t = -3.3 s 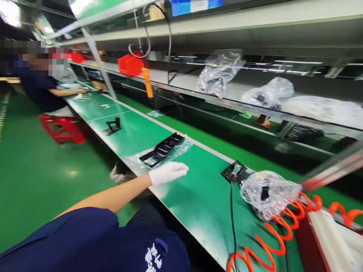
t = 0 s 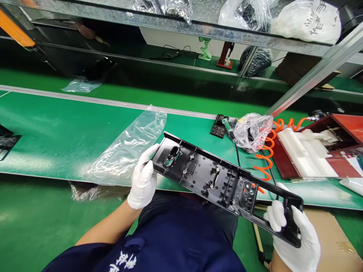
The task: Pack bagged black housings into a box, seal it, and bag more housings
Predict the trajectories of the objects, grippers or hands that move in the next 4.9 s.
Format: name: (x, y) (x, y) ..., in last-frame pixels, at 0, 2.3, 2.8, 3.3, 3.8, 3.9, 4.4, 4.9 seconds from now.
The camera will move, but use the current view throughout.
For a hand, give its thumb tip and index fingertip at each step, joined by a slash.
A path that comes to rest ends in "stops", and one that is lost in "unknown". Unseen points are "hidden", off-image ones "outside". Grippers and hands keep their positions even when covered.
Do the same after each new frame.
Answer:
long black plastic housing: (226, 187) (177, 167) (175, 166) (196, 176) (197, 180) (196, 178) (193, 175) (187, 176)
small black slider button: hidden hidden hidden (250, 139) (192, 130) (185, 131) (177, 133) (170, 134)
left hand: (152, 160)/(156, 145) (144, 135)/(165, 130) (139, 138)/(161, 132) (165, 142)/(185, 139) (176, 145)/(191, 148) (177, 146)/(189, 147) (173, 145)/(182, 141) (167, 143)/(181, 142)

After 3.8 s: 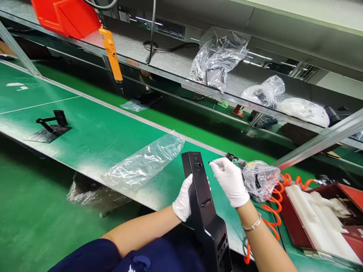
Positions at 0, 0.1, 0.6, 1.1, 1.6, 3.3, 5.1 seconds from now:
long black plastic housing: (206, 212) (205, 210) (202, 206) (198, 205) (197, 204) (195, 212) outside
small black slider button: (210, 163) (203, 162) (196, 161) (189, 161) (190, 161) hidden hidden
left hand: (193, 172)/(205, 178) (193, 173)/(203, 176) (188, 171)/(197, 170) (185, 168)/(197, 170) (181, 168)/(199, 171) (181, 180)/(192, 177) (283, 271)/(281, 266)
right hand: (211, 164)/(212, 166) (205, 163)/(206, 166) (190, 163)/(191, 165) (193, 158)/(193, 158) (199, 153)/(199, 153) (188, 157)/(191, 151) outside

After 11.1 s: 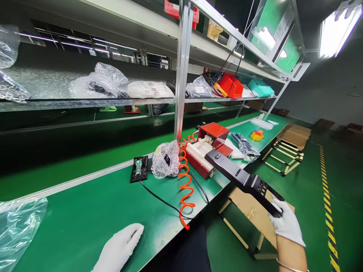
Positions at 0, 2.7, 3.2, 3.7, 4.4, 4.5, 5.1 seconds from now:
long black plastic housing: hidden (123, 199) (134, 209) (54, 256) outside outside outside
left hand: (140, 229)/(144, 231) outside outside outside outside outside outside

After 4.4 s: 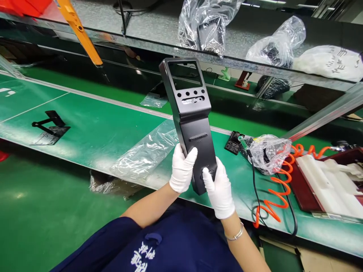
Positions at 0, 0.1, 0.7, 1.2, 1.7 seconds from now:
long black plastic housing: (192, 125) (191, 125) (182, 118) (186, 119) (182, 118)
right hand: (204, 168)/(213, 156) (209, 168)/(214, 157) (209, 177)/(208, 167) (208, 171)/(221, 157) (218, 175)/(225, 161)

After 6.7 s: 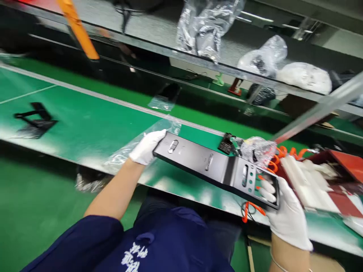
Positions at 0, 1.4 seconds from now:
long black plastic housing: (221, 169) (167, 175)

